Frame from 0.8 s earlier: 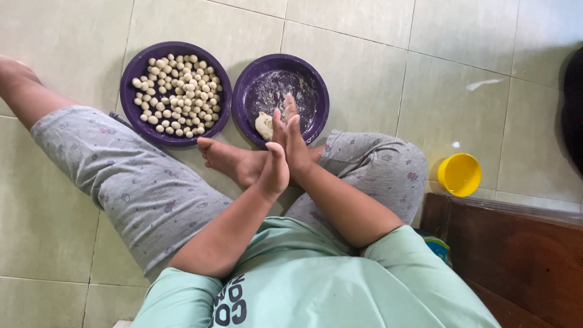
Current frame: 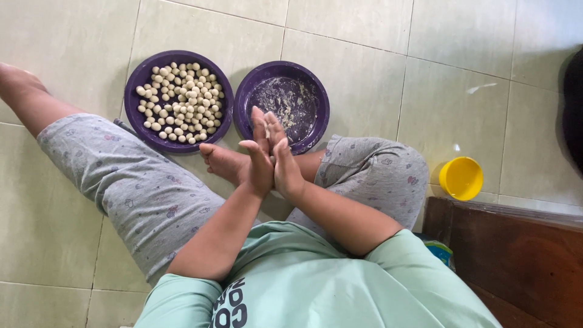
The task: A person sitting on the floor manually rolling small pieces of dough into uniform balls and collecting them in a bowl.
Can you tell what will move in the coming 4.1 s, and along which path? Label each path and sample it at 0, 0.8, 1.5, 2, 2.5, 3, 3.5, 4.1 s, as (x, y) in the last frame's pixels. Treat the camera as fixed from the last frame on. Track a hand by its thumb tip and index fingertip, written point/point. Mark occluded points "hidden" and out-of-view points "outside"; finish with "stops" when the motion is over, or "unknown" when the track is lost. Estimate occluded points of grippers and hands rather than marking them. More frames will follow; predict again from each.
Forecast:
large lump of dough: hidden hidden (273, 129) (268, 127) (268, 128) (272, 133) (268, 131) (260, 127)
small piece of dough: hidden hidden hidden hidden hidden (279, 112) (260, 135) hidden
left hand: (237, 141)/(251, 109) (219, 140)/(211, 134) (275, 145)/(259, 121) (276, 154)/(279, 134) (277, 154)/(279, 138) (260, 132)/(257, 117) (223, 107)/(263, 90) (267, 137)/(278, 97)
right hand: (288, 138)/(271, 147) (248, 109)/(248, 107) (293, 124)/(297, 120) (281, 143)/(287, 140) (282, 143)/(284, 146) (280, 117)/(277, 110) (260, 134)/(263, 130) (276, 113)/(270, 97)

